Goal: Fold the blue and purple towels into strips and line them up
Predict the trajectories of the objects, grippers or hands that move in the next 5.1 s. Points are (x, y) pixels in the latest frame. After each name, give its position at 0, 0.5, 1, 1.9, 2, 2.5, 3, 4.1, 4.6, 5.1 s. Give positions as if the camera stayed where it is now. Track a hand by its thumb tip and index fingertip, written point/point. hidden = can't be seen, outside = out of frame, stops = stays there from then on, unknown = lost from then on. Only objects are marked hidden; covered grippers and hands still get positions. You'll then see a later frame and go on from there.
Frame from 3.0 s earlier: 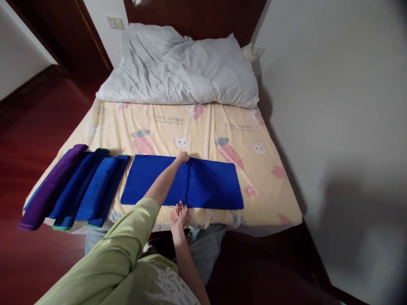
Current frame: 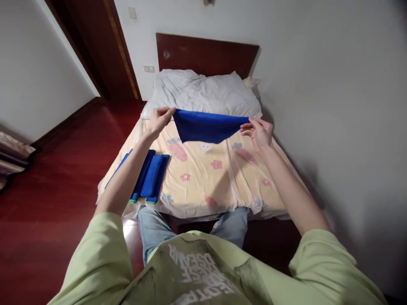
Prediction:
blue towel: (209, 127) (195, 179) (197, 182) (195, 185) (196, 185) (194, 187) (195, 185) (195, 184) (195, 174) (196, 176)
left hand: (175, 111)/(169, 122) (187, 198)/(180, 205) (175, 199)/(173, 205) (176, 174)/(179, 174) (177, 167)/(180, 167) (178, 166)/(182, 165) (178, 165)/(180, 166) (177, 165)/(178, 164) (177, 154)/(177, 154) (194, 168)/(192, 161)
right hand: (246, 118)/(246, 124) (214, 197)/(217, 201) (221, 200)/(221, 205) (217, 173)/(213, 172) (213, 168)/(209, 167) (209, 167)/(206, 166) (209, 166)/(207, 166) (208, 165)/(207, 164) (211, 155)/(209, 154) (195, 166)/(196, 160)

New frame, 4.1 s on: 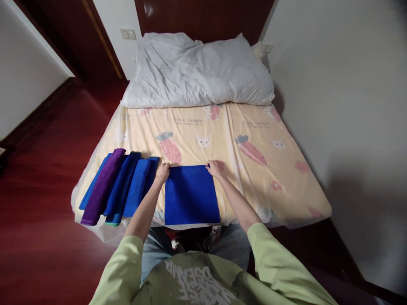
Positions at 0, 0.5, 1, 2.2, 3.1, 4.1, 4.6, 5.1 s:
blue towel: (191, 195) (190, 184) (192, 187) (192, 187) (192, 187) (192, 187) (192, 188) (192, 193)
left hand: (169, 170)/(170, 168) (168, 157)/(168, 156) (190, 172)/(188, 163) (180, 200)/(180, 189) (173, 209)/(174, 197) (166, 215)/(175, 207) (165, 214)/(173, 210) (165, 217)/(170, 213)
right hand: (207, 167)/(206, 167) (210, 156)/(207, 154) (191, 170)/(192, 162) (201, 198)/(201, 186) (213, 204)/(211, 193) (218, 212)/(209, 205) (220, 213)/(211, 207) (220, 220)/(214, 214)

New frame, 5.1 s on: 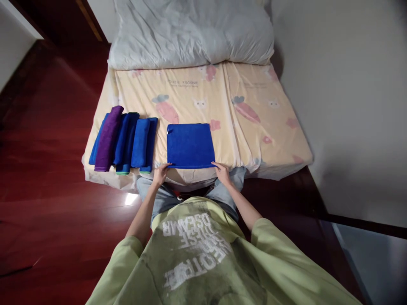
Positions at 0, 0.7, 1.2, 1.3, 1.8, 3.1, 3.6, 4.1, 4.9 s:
left hand: (168, 168)/(171, 165) (167, 159)/(168, 159) (167, 158)/(168, 159) (167, 158)/(168, 158) (168, 158)/(168, 159) (168, 159)/(172, 160) (171, 166)/(173, 159) (171, 164)/(176, 159) (166, 169)/(173, 165)
right hand: (216, 167)/(210, 163) (214, 154)/(213, 155) (214, 154)/(213, 154) (214, 154)/(213, 154) (213, 154)/(212, 154) (212, 155)/(213, 153) (213, 162)/(207, 157) (213, 162)/(206, 156) (216, 167)/(208, 163)

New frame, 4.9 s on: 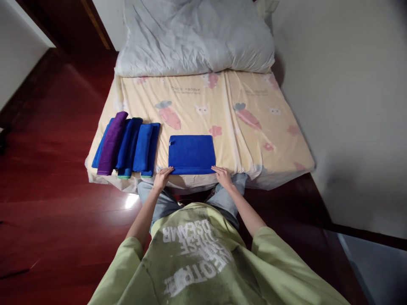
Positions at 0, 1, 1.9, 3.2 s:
left hand: (168, 173)/(175, 169) (169, 162)/(169, 162) (169, 162)/(169, 163) (169, 168)/(176, 161)
right hand: (217, 172)/(209, 168) (215, 159)/(214, 161) (215, 159)/(214, 160) (215, 166)/(207, 160)

